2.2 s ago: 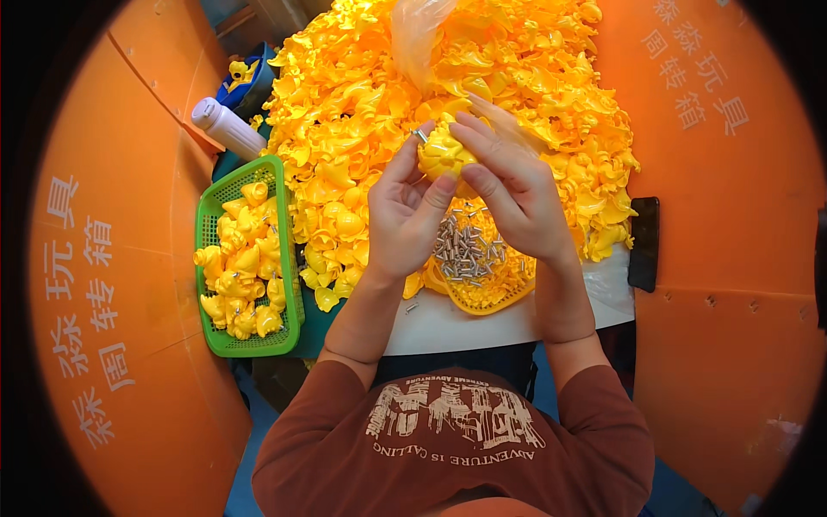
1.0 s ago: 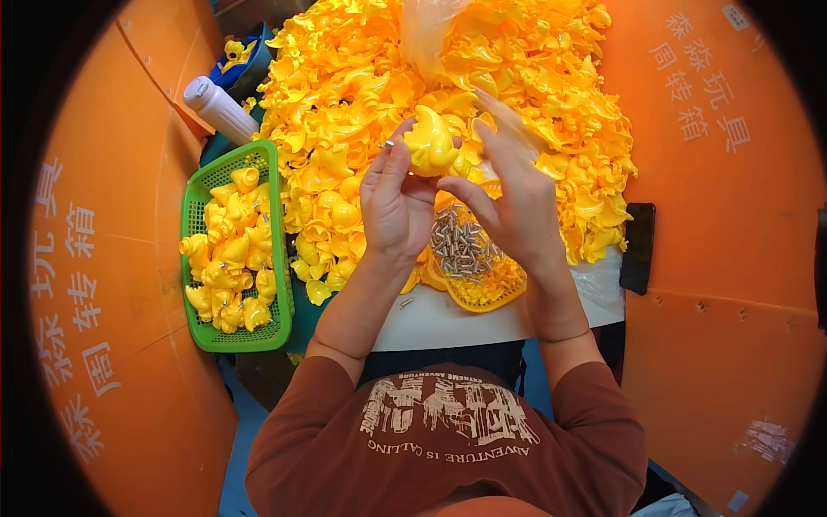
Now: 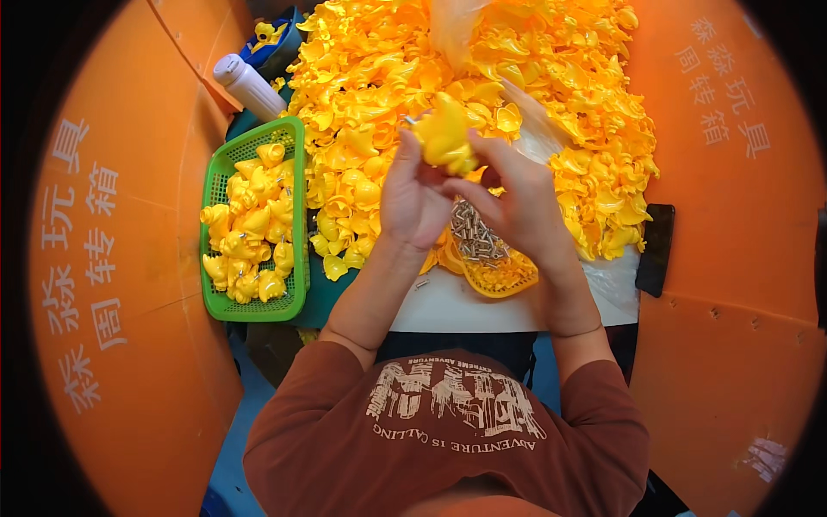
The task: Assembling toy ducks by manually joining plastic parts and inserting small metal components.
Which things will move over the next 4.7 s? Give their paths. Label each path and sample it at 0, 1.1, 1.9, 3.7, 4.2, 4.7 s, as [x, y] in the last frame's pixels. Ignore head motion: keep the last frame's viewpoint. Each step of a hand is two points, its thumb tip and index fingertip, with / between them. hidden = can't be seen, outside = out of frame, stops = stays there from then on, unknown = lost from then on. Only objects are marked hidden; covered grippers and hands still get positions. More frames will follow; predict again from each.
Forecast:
yellow toy duck with metal pin: [445, 133] [222, 172] stops
left hand: [390, 131]/[424, 113] [574, 308]/[577, 275] [583, 303]/[582, 266] [381, 132]/[397, 113] [354, 112]/[372, 100] [468, 130]/[476, 120]
right hand: [455, 182]/[469, 142] outside outside [551, 124]/[565, 111] [563, 110]/[586, 97] [465, 146]/[456, 87]

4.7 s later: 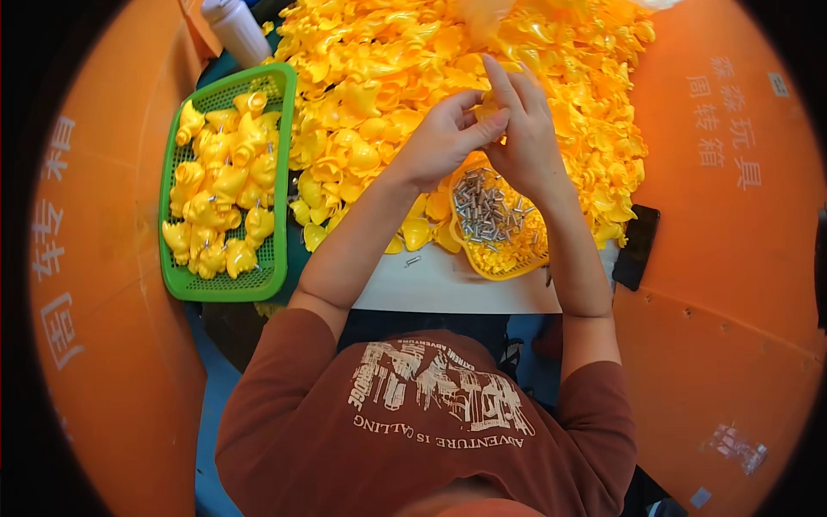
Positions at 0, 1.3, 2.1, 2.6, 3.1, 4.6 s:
yellow duck body half: [488, 109] [479, 128] [494, 147] [490, 145] [492, 145] [495, 139]
small metal pin: hidden hidden [519, 159] [512, 145] [512, 145] [490, 103]
left hand: [494, 108]/[496, 98] [476, 116]/[487, 108] [487, 135]/[490, 130] [490, 144]/[496, 133] [492, 146]/[496, 134] [487, 109]/[500, 121]
right hand: [480, 123]/[490, 62] [509, 190]/[506, 176] [517, 169]/[518, 159] [519, 151]/[520, 149] [520, 152]/[522, 150] [541, 140]/[549, 108]

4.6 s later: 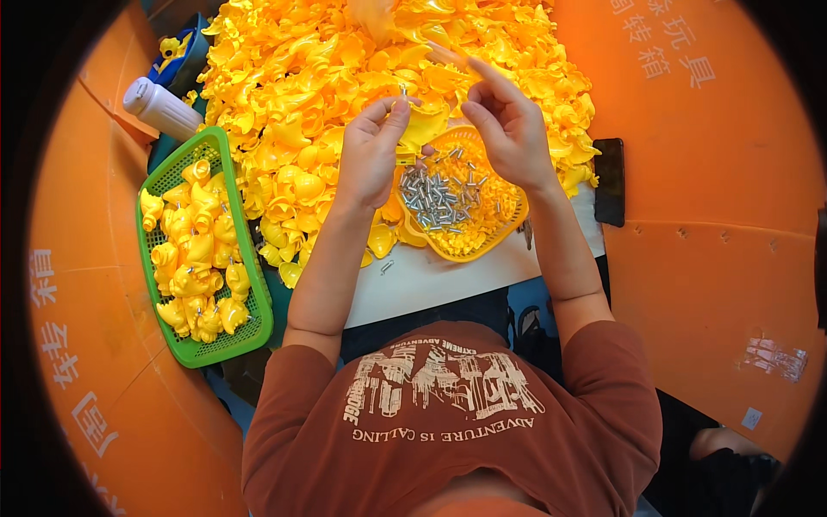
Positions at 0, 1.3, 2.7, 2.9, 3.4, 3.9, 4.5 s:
yellow duck body half: [420, 125] [416, 131] [310, 101] [310, 104] [324, 110] [375, 116] [368, 108]
small metal pin: [403, 93] [404, 96] [282, 88] [280, 90] [295, 91] [354, 100] [344, 93]
small rounded yellow plastic shell: hidden hidden hidden hidden [376, 112] [414, 115] [412, 112]
left hand: [401, 100]/[420, 106] [395, 99]/[421, 106] [272, 94]/[302, 83] [271, 95]/[302, 81] [317, 86]/[318, 84] [386, 99]/[374, 91] [367, 95]/[366, 83]
right hand: [467, 110]/[465, 76] [444, 117]/[436, 108] [429, 137]/[429, 130] [392, 152]/[392, 142] [390, 131]/[385, 123] [416, 120]/[428, 113] [415, 125]/[422, 94]

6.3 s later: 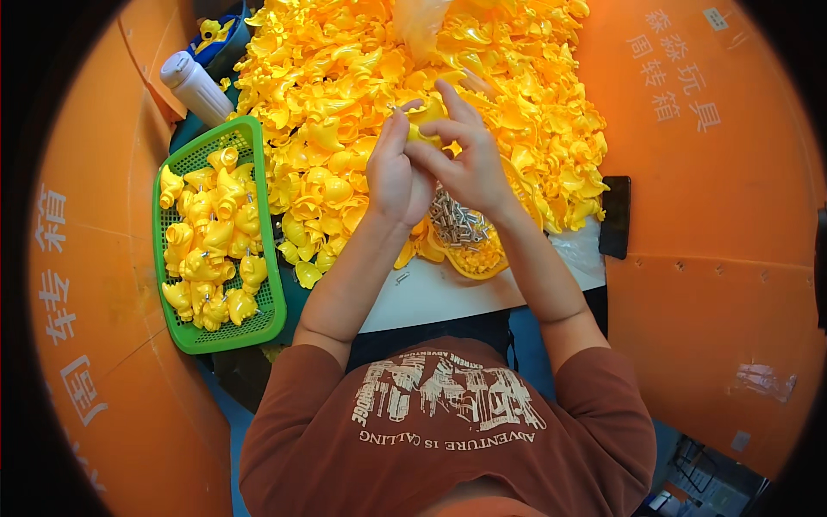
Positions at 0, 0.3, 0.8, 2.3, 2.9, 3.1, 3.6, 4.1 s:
yellow duck body half: [424, 125] [353, 105] [356, 134] [398, 172] [393, 177] [395, 179] [377, 178] [388, 196]
small metal pin: hidden hidden [328, 122] [377, 155] [373, 160] [374, 163] [361, 158] [383, 165]
small rounded yellow plastic shell: [433, 134] [363, 122] [362, 152] hidden hidden hidden hidden hidden
yellow duck body half: hidden hidden hidden hidden hidden [362, 82] [386, 176] [399, 193]
left hand: [388, 112]/[420, 103] [319, 94]/[356, 86] [321, 121]/[355, 107] [370, 160]/[391, 154] [366, 165]/[389, 155] [365, 168]/[388, 158] [352, 166]/[375, 150] [358, 174]/[393, 162]
right hand: [419, 144]/[422, 126] [492, 148]/[494, 137] [484, 171]/[487, 160] [498, 168]/[503, 161] [403, 73]/[389, 55] [383, 56]/[355, 49] [417, 176]/[383, 165] [409, 227]/[401, 171]

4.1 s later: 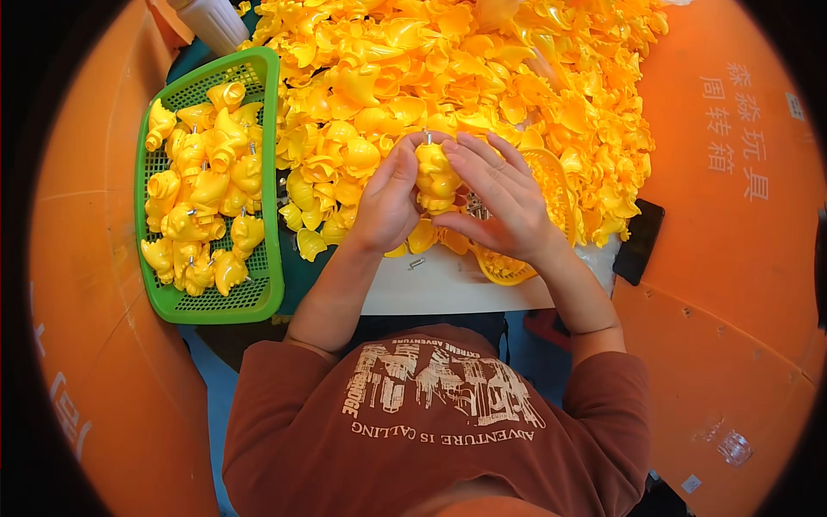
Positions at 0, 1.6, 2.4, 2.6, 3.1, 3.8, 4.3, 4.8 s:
yellow duck body half: [428, 176] [437, 182] [482, 197] [490, 200] [507, 206] [505, 213] [513, 239] [496, 212]
small metal pin: [429, 138] [420, 159] [473, 158] [471, 163] [489, 174] [484, 182] [483, 218] [454, 190]
yellow duck body half: [442, 176] [452, 177] [493, 196] [499, 199] [515, 203] [514, 210] [518, 234] [503, 206]
left hand: [396, 142]/[438, 134] [449, 196]/[443, 149] [486, 201]/[477, 158] [486, 187]/[485, 162] [488, 205]/[500, 174] [499, 221]/[495, 164] [497, 250]/[512, 211] [455, 207]/[475, 178]
right hand: [443, 217]/[455, 154] [467, 164]/[458, 137] [513, 181]/[496, 156] [508, 193]/[498, 159] [533, 207]/[510, 164] [537, 209]/[520, 181] [538, 198]/[504, 197] [492, 224]/[495, 185]

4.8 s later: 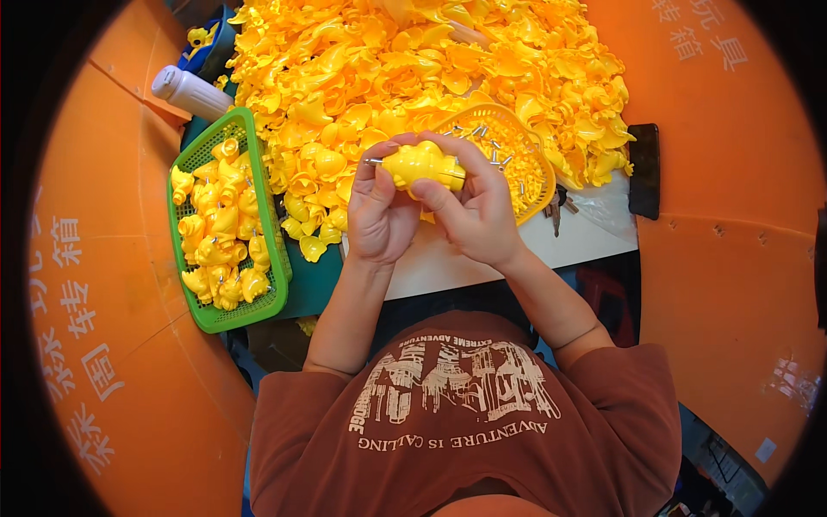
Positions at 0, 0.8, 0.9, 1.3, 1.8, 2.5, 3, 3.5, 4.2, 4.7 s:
yellow duck body half: hidden [497, 52] [450, 98] [400, 162] [418, 161] [421, 161] [435, 172] [415, 182] [419, 178] [422, 178]
small metal pin: hidden hidden hidden hidden [461, 137] [428, 141] [419, 149] [396, 159] [401, 151] [418, 155]
left hand: [377, 174]/[389, 145] [320, 145]/[328, 126] [381, 131]/[376, 110] [398, 150]/[393, 145] [424, 156]/[416, 145] [432, 156]/[428, 143] [441, 168]/[444, 159] [414, 177]/[413, 162] [419, 169]/[420, 158] [431, 171]/[429, 156]
right hand: [419, 179]/[416, 147] [505, 67]/[516, 66] [477, 98]/[482, 97] [485, 160]/[489, 158] [467, 146]/[461, 134] [439, 148]/[433, 138] [426, 144]/[422, 137] [503, 136]/[503, 129] [500, 132]/[498, 126] [441, 170]/[437, 154]

